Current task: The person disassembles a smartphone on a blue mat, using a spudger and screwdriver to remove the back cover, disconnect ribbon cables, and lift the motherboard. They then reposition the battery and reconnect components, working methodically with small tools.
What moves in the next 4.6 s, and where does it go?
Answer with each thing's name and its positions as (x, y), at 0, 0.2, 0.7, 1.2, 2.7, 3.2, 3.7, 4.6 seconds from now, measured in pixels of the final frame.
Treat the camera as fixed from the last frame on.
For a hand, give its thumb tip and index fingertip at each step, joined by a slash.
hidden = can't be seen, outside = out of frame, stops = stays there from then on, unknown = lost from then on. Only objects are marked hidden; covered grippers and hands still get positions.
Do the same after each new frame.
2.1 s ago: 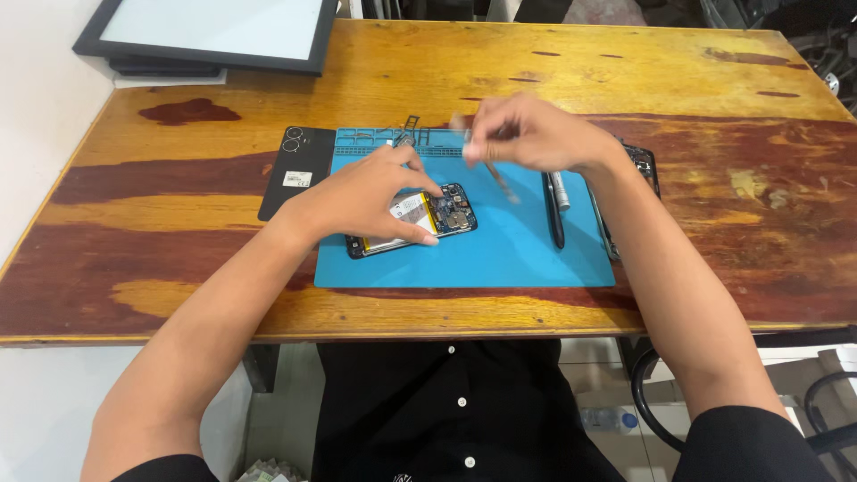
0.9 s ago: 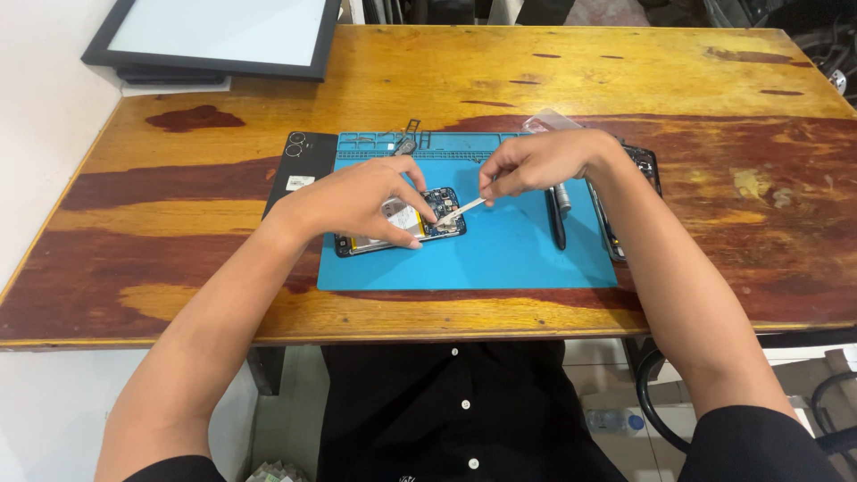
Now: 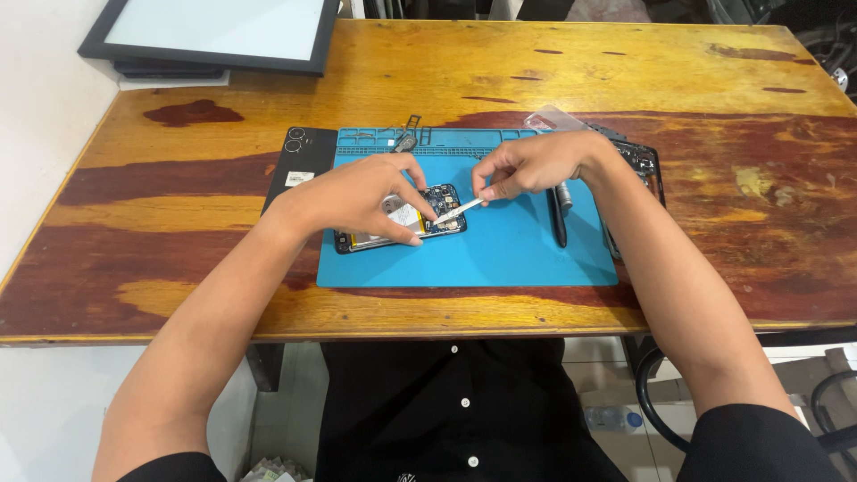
silver metal spudger: (478, 201) (480, 195) (480, 195) (479, 185) (507, 160) stops
black cleaning brush: (553, 199) (553, 199) (553, 199) (553, 199) (553, 199) (553, 199) (555, 194) (489, 175)
silver glue tube: (562, 191) (562, 191) (562, 191) (562, 191) (562, 191) (562, 191) (581, 185) (583, 187)
left hand: (414, 248)/(435, 222) (412, 250)/(429, 208) (413, 248)/(430, 216) (413, 249)/(429, 199) (414, 248)/(430, 218) (411, 250)/(420, 221) (406, 258)/(419, 222) (417, 252)/(428, 216)
right hand: (483, 201)/(491, 208) (487, 193)/(495, 203) (483, 194)/(492, 206) (494, 182)/(494, 193) (530, 147)/(558, 146) (552, 169)/(575, 174) (544, 184)/(571, 179) (478, 191)/(480, 185)

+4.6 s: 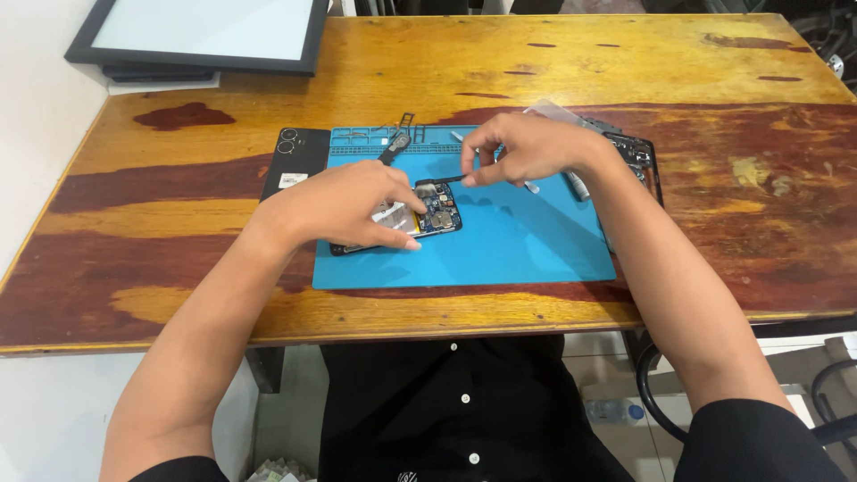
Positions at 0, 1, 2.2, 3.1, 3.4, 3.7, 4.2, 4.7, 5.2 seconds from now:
black cleaning brush: (482, 173) (488, 183) (492, 196) (483, 173) (486, 182) (481, 195) (476, 172) (477, 178) (482, 190)
left hand: (413, 251)/(423, 215) (405, 265)/(429, 237) (414, 241)/(425, 222) (403, 253)/(416, 218) (393, 261)/(421, 216) (390, 265)/(418, 216) (391, 261)/(411, 223) stops
right hand: (473, 188)/(475, 182) (481, 190)/(480, 191) (487, 205)/(491, 205) (481, 177)/(485, 182) (479, 190)/(489, 195) (482, 204)/(487, 208) (476, 183)/(477, 179) (478, 191)/(481, 188) (480, 201)/(483, 200)

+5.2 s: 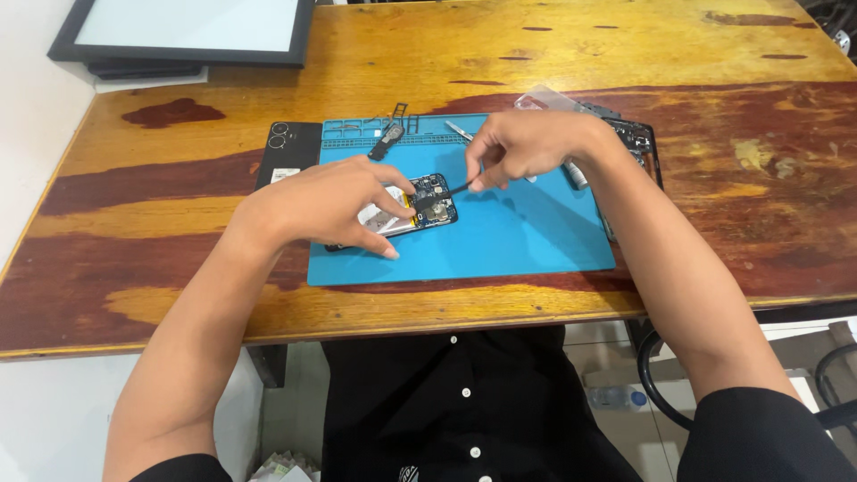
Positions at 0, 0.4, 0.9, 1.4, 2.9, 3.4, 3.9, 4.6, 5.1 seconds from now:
black cleaning brush: (478, 182) (473, 170) (480, 186) (481, 186) (455, 153) (477, 167) (477, 170) (477, 162) (474, 152)
right hand: (477, 193)/(480, 192) (474, 180)/(481, 180) (476, 200)/(478, 196) (476, 198)/(483, 199) (447, 159)/(451, 157) (473, 178)/(477, 178) (471, 182)/(476, 181) (468, 177)/(474, 175) (458, 149)/(475, 156)

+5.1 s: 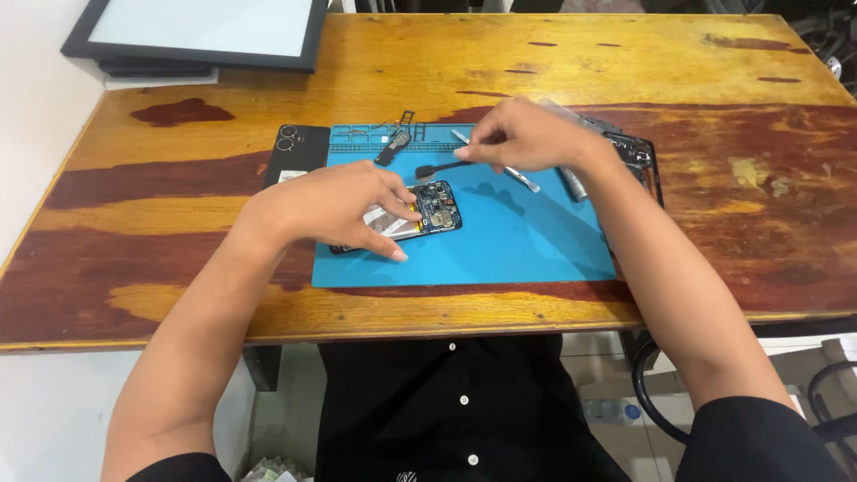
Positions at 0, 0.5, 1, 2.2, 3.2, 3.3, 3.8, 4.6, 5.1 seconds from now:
black cleaning brush: (478, 159) (487, 163) (470, 161) (466, 176) (467, 178) (464, 192) (481, 199) (500, 197) (508, 185)
right hand: (463, 156)/(479, 164) (469, 171)/(499, 176) (453, 168)/(485, 176) (459, 181)/(494, 187) (459, 186)/(491, 191) (457, 197)/(493, 202) (477, 208)/(507, 206) (488, 205)/(523, 205) (495, 196)/(530, 200)

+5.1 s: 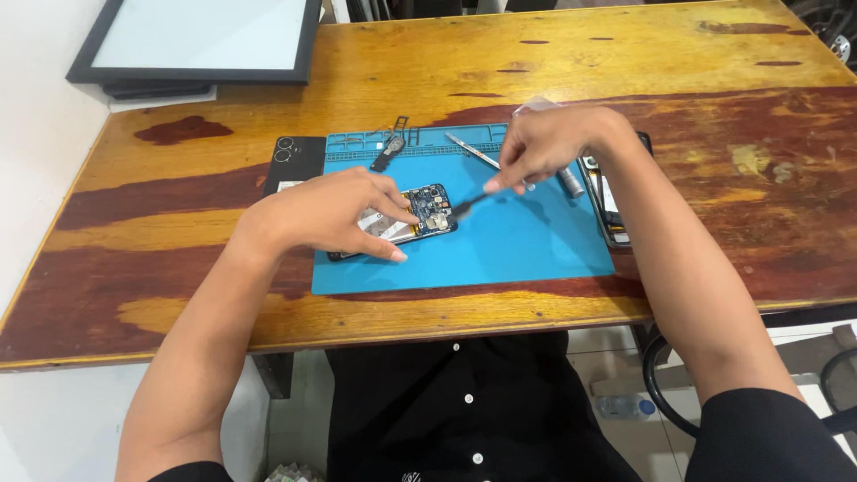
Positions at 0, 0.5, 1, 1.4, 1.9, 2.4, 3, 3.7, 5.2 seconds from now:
opened smartphone with exposed battery: (391, 222) (392, 221) (391, 224) (393, 222) (394, 222) (395, 226) (390, 225) (394, 243) (424, 233)
silver metal spudger: (489, 161) (489, 161) (489, 161) (489, 161) (489, 161) (489, 161) (489, 161) (489, 161) (469, 164)
black cleaning brush: (503, 185) (495, 162) (474, 192) (487, 190) (476, 195) (464, 204) (473, 153) (471, 142) (465, 178)
left hand: (399, 263)/(415, 224) (397, 263)/(415, 222) (398, 266)/(417, 224) (401, 263)/(420, 224) (403, 262)/(420, 223) (407, 253)/(415, 220) (403, 251)/(412, 205) (398, 277)/(370, 202) (364, 145)/(334, 103)
right hand: (491, 196)/(526, 198) (476, 169)/(509, 176) (461, 200)/(502, 204) (474, 199)/(515, 200) (464, 204)/(501, 208) (460, 210)/(493, 214) (463, 156)/(476, 158) (461, 138)/(482, 141) (493, 164)/(495, 159)

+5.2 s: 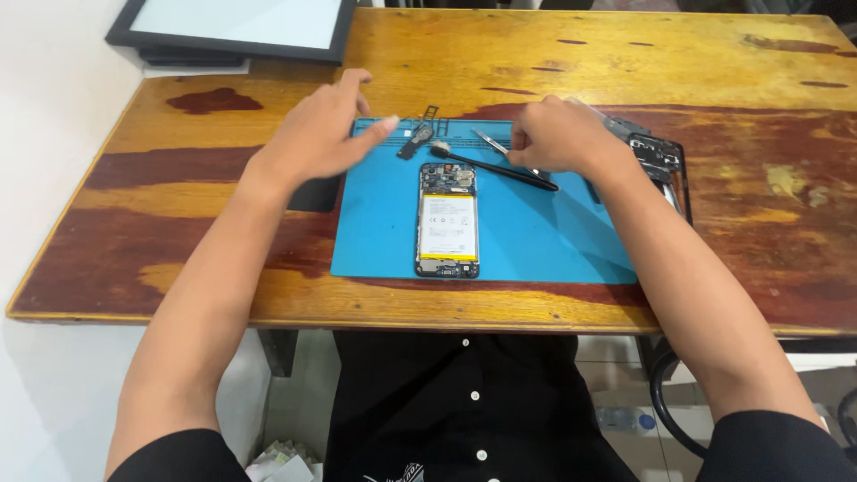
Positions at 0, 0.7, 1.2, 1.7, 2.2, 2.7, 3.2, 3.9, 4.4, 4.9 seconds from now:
opened smartphone with exposed battery: (447, 221) (447, 221) (447, 221) (447, 221) (447, 220) (447, 218) (448, 242) (458, 246) (459, 240) (442, 197)
silver metal spudger: (508, 151) (418, 162) (356, 179) (358, 198) (365, 197) (356, 192) (313, 219) (313, 225) (295, 229) (345, 245)
left hand: (393, 128)/(366, 83) (384, 140)/(365, 120) (416, 167)/(417, 138) (436, 251)/(428, 249) (421, 257)/(412, 256) (420, 255)/(413, 254) (416, 251)/(441, 209) (417, 266)/(464, 202) (421, 275)/(469, 185) (415, 240)/(467, 157)
right hand: (519, 159)/(522, 154) (462, 160)/(449, 143) (470, 154)/(465, 147) (437, 180)/(439, 188) (428, 200)/(428, 206) (423, 196)/(426, 203) (385, 225)/(399, 234) (365, 230)/(386, 237) (328, 240)/(339, 241) (401, 262)/(416, 259)

